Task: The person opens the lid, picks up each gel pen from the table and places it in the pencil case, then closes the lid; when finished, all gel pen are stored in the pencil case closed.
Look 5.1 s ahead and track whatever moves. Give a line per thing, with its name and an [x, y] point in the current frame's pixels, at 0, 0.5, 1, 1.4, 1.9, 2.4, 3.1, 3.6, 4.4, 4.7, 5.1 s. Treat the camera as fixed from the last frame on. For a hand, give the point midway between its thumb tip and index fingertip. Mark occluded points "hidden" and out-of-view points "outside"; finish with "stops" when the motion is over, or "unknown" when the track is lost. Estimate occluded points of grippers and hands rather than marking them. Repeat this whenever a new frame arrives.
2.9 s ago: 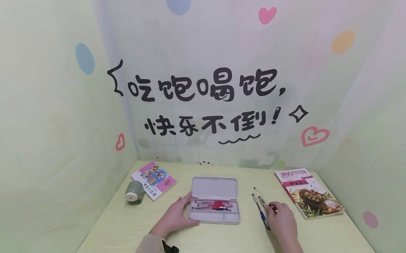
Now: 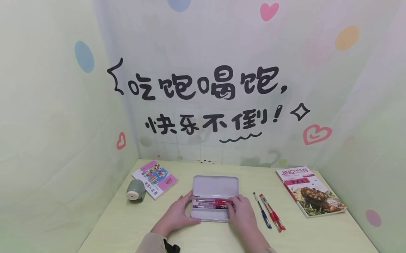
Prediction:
red gel pen: [273, 212] [273, 212] [273, 212] [272, 209] [271, 208] [270, 209] [269, 208] [263, 205] [230, 202] [221, 202] [215, 204]
right hand: [228, 204] [249, 203] [265, 207] [275, 211] [280, 213] [278, 214] [277, 214] [270, 210] [235, 204] [226, 206] [219, 206]

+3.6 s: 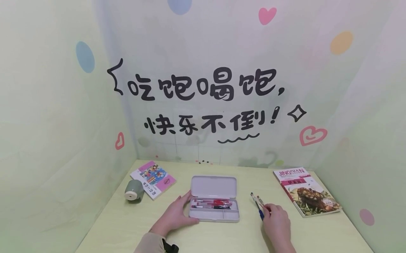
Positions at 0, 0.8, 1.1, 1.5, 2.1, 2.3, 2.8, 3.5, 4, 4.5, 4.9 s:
red gel pen: [261, 204] [229, 201] [220, 201] [214, 203] [209, 202] [209, 202] [208, 202] [209, 202] [213, 202] stops
right hand: [267, 209] [233, 204] [224, 205] [217, 206] [213, 206] [213, 205] [214, 204] [219, 203] [242, 199] [265, 203] [269, 208]

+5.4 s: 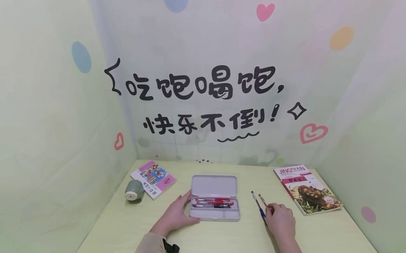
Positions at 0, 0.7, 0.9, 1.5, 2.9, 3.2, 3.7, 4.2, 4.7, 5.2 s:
red gel pen: [266, 206] [264, 202] [258, 199] [232, 199] [209, 201] [208, 201] [209, 201] [213, 201] stops
right hand: [270, 210] [268, 205] [262, 201] [234, 200] [212, 205] [212, 206] [213, 204] [237, 199] [260, 206] [261, 210]

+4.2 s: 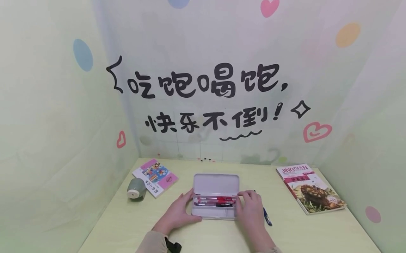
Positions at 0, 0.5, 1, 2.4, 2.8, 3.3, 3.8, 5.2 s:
blue gel pen: [265, 213] [262, 207] [262, 207] [224, 194] [213, 197] [211, 198] [212, 198] [215, 198]
right hand: [239, 198] [262, 205] [264, 209] [229, 196] [220, 198] [219, 200] [222, 191] [233, 180]

